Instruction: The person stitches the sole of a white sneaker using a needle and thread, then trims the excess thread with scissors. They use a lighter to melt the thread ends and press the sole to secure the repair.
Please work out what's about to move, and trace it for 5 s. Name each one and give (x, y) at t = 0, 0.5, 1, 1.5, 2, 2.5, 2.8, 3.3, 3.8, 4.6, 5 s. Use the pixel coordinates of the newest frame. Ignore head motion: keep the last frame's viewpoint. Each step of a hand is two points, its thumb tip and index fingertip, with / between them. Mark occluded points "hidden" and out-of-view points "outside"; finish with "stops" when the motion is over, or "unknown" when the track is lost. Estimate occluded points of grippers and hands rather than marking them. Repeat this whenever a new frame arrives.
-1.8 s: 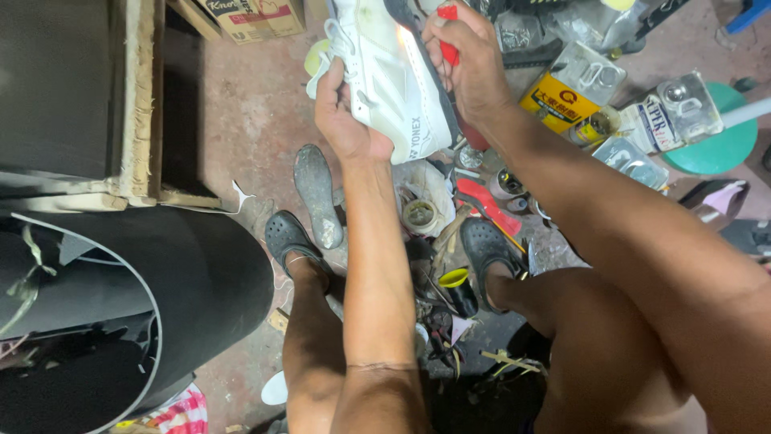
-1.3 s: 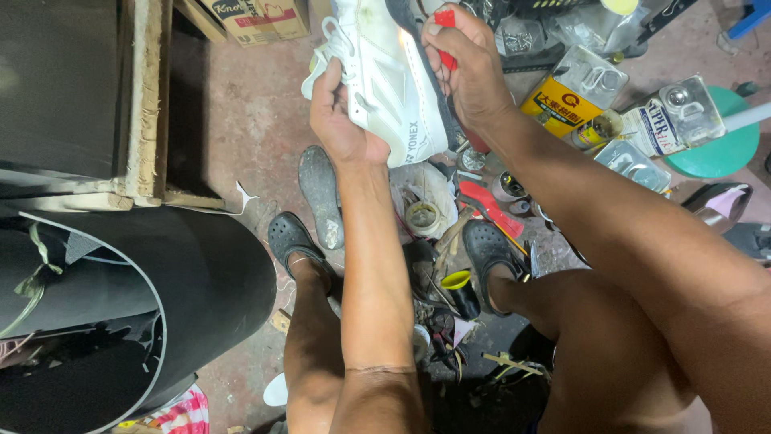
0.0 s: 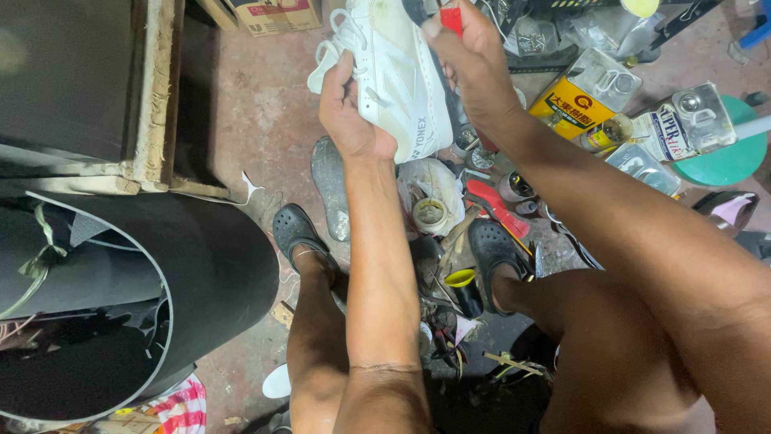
white Yonex sneaker with dark sole: (394, 75) (394, 76) (409, 78) (439, 129) (404, 261) (437, 208) (497, 179) (531, 173) (558, 160) (566, 176) (551, 175)
red lighter: (451, 24) (452, 31) (470, 62) (505, 123) (488, 211) (559, 172) (609, 173) hidden hidden hidden hidden
left hand: (341, 61)/(360, 27) (339, 59)/(356, 28) (345, 49)/(378, 24) (426, 198)/(421, 181) (381, 223)/(381, 242) (306, 211)/(305, 202) (347, 204)/(383, 199) (408, 242)/(439, 192) (497, 290)/(487, 222) (561, 340)/(540, 304) (484, 301)/(482, 292)
right hand: (433, 34)/(438, 42) (434, 48)/(438, 41) (429, 86)/(439, 57) (476, 123)/(458, 116) (458, 230)/(464, 202) (501, 189)/(542, 169) (651, 135)/(620, 110) (664, 105)/(613, 87) (626, 114)/(558, 101) (561, 146)/(493, 140) (614, 113)/(544, 96)

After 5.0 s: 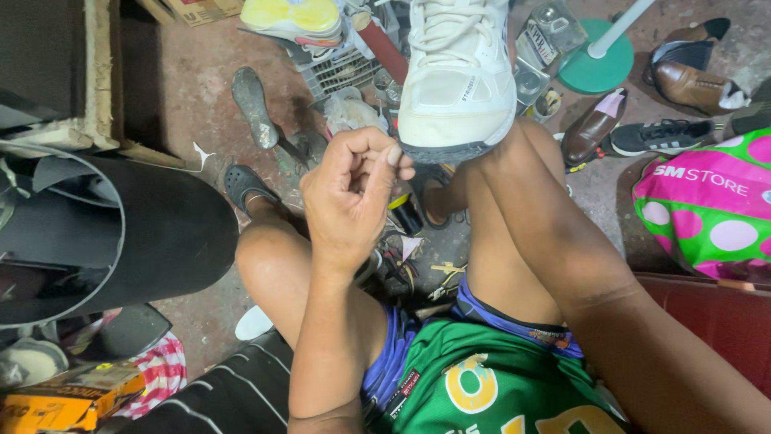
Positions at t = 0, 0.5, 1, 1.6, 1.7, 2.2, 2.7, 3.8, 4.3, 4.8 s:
white Yonex sneaker with dark sole: (458, 72) (431, 87) (336, 75) outside outside outside (331, 4) (329, 3) outside outside
red lighter: hidden hidden (403, 59) (397, 1) (394, 12) (383, 12) (379, 24) (378, 29) (374, 37) (380, 28)
left hand: (392, 152)/(390, 146) (377, 186)/(331, 124) (350, 105)/(325, 47) (309, 25)/outside (314, 28)/outside (311, 29)/outside (311, 36)/outside (325, 53)/outside (317, 23)/outside (319, 29)/outside
right hand: (493, 2)/outside (475, 11)/(424, 11) (386, 37)/(382, 50) outside/(396, 22) outside/(394, 28) outside/(385, 30) (379, 5)/(383, 42) (382, 19)/(388, 42) (381, 22)/(385, 51) (385, 25)/(383, 28)

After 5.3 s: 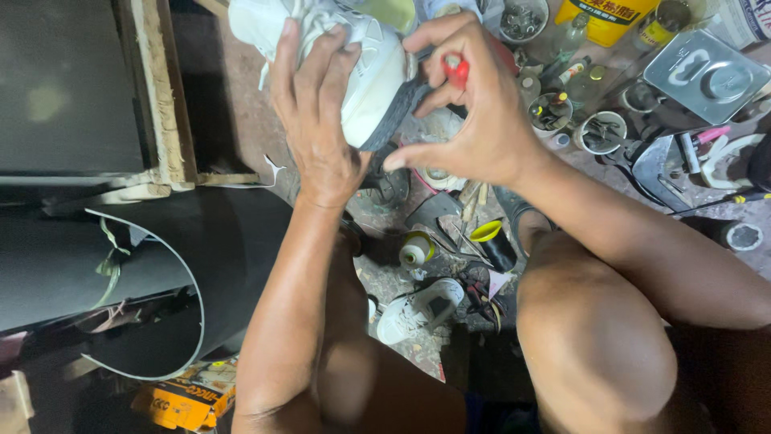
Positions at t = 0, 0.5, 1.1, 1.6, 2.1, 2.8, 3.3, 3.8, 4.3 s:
white Yonex sneaker with dark sole: (349, 66) (352, 94) (339, 102) (341, 112) (346, 112) (336, 101) (334, 222) (380, 296) (423, 324)
red lighter: (457, 72) (452, 73) (426, 109) (413, 112) (417, 109) (507, 125) hidden hidden hidden
left hand: (391, 106)/(351, 50) (402, 124)/(350, 61) (383, 130)/(321, 44) (381, 133)/(333, 46) (378, 135)/(342, 54) (378, 115)/(300, 56) (333, 158)/(236, 128) (326, 374)/(275, 358) unknown
right hand: (389, 163)/(429, 65) (385, 147)/(432, 68) (417, 76)/(423, 121) (413, 86)/(410, 126) (414, 84)/(414, 127) (511, 128)/(508, 133) (528, 206)/(525, 166) (457, 275)/(410, 267) (488, 280)/(454, 279)

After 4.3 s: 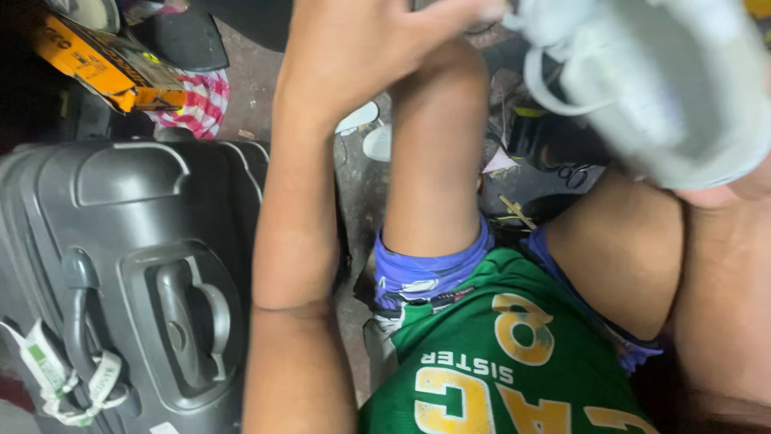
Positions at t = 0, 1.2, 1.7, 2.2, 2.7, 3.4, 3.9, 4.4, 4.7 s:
white Yonex sneaker with dark sole: (644, 78) outside (541, 12) outside (527, 29) (487, 78) (495, 111) (523, 131) (515, 143)
white insole: (357, 117) (354, 89) (475, 48) outside outside (638, 220) (630, 232) (612, 251) (597, 253)
right hand: (748, 73)/(669, 68) outside (598, 80)/(540, 91) (599, 44)/outside outside/(747, 95) (587, 166)/(591, 154) (564, 169)/(539, 140) (546, 151)/(523, 136) (552, 166)/(534, 140)

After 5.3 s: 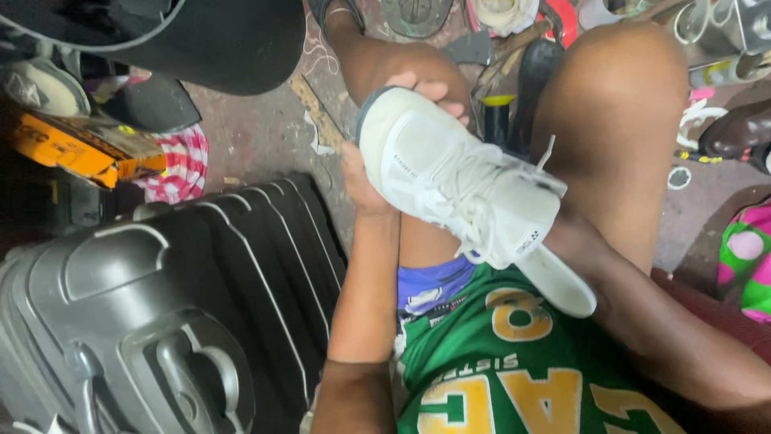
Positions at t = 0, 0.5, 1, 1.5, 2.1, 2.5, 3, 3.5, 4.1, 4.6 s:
white Yonex sneaker with dark sole: (458, 178) (443, 174) (440, 171) (453, 168) (466, 176) (425, 185) (495, 141) (462, 138) (440, 145) (449, 125)
white insole: (552, 277) (542, 255) hidden hidden hidden (491, 230) (508, 203) hidden hidden hidden
left hand: (339, 156)/(412, 87) (331, 157)/(400, 87) (330, 161)/(383, 86) (366, 159)/(408, 85) (370, 158)/(419, 89) (285, 123)/(359, 69) (418, 160)/(416, 148) (467, 212)/(464, 196) (430, 208)/(435, 182) (449, 209)/(454, 175)
right hand: (505, 212)/(480, 191) (519, 203)/(487, 187) (530, 206)/(529, 192) (517, 220)/(507, 200) (480, 213)/(466, 185) (557, 184)/(512, 171) (576, 182)/(516, 168) (524, 228)/(537, 153) (507, 233)/(541, 155) (509, 227)/(548, 149)

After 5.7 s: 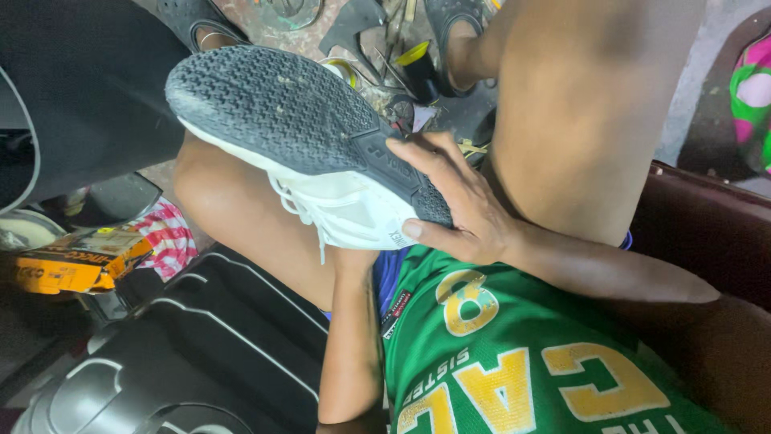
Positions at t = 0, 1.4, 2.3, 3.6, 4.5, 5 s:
white Yonex sneaker with dark sole: (313, 147) (353, 145) outside (655, 68) (655, 68) hidden
white Yonex sneaker: (367, 136) (367, 136) (367, 136) (367, 136) (334, 135) (333, 88)
left hand: (386, 202)/(367, 177) (404, 224)/(403, 204) (358, 148)/(348, 136) (356, 93)/(349, 100) (350, 116)/(340, 127) (372, 184)/(342, 171)
right hand: (407, 226)/(397, 143) (441, 175)/(402, 143) outside (544, 53)/(510, 56) (543, 40)/(514, 48) outside/(613, 14)

